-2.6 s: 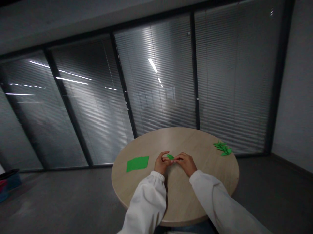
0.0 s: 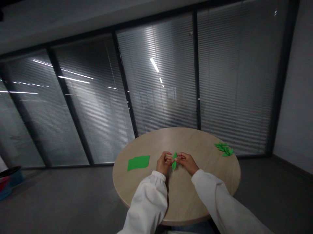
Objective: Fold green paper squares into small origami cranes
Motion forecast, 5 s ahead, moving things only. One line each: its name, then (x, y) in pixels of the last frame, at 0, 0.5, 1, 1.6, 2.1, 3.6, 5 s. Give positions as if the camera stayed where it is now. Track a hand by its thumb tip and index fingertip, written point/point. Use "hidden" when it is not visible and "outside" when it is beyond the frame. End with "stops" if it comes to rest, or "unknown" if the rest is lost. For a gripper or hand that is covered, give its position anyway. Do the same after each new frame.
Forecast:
left hand: (174, 161)/(171, 155) (179, 164)/(175, 162) (179, 167)/(177, 168) (178, 164)/(175, 163) (177, 161)/(177, 162) (173, 157)/(175, 158) (177, 162)/(178, 168)

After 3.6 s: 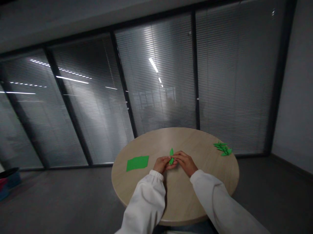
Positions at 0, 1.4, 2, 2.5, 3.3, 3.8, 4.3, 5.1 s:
left hand: (172, 157)/(174, 159) (176, 162)/(177, 168) (177, 167)/(176, 166) (174, 162)/(171, 161) (171, 158)/(171, 158) (172, 157)/(172, 160) (174, 160)/(172, 161) (173, 160)/(171, 161)
right hand: (176, 159)/(171, 157) (174, 160)/(176, 164) (175, 159)/(177, 163) (175, 159)/(175, 159) (176, 159)/(175, 159) (176, 158)/(176, 158) (174, 161)/(175, 160) (172, 164)/(176, 167)

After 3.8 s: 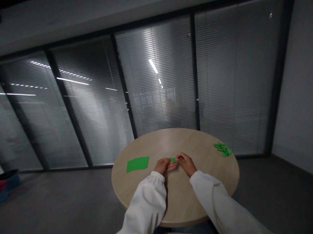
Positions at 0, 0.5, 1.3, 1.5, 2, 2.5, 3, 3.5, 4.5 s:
right hand: (176, 159)/(176, 159) (174, 162)/(175, 161) (172, 165)/(176, 168) (173, 164)/(175, 167) (173, 162)/(173, 164) (173, 162)/(172, 163) (173, 163)/(176, 166) (173, 162)/(174, 161) (175, 159)/(173, 153)

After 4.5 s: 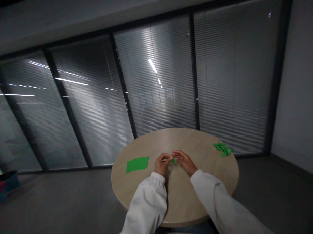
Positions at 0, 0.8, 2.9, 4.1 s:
right hand: (175, 158)/(173, 153) (174, 158)/(175, 159) (176, 157)/(175, 158) (179, 153)/(179, 155)

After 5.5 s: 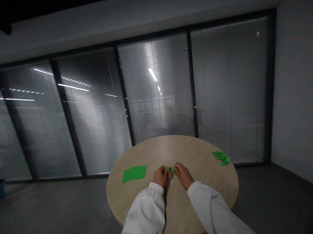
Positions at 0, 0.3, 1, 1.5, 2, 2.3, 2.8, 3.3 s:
green origami paper crane: (171, 170) (172, 169) (171, 167) (173, 168) (173, 166) (174, 166) (173, 164) (173, 170)
left hand: (168, 169)/(170, 172) (169, 169)/(170, 173) (171, 166)/(169, 169) (173, 169)/(172, 172) (172, 168)/(172, 170) (171, 168)/(172, 170) (169, 167)/(169, 171) (169, 165)/(170, 163)
right hand: (174, 168)/(173, 170) (173, 170)/(173, 172) (174, 166)/(175, 169) (175, 167)/(176, 170) (175, 165)/(177, 168) (177, 164)/(178, 167) (179, 162)/(181, 166) (176, 164)/(178, 169)

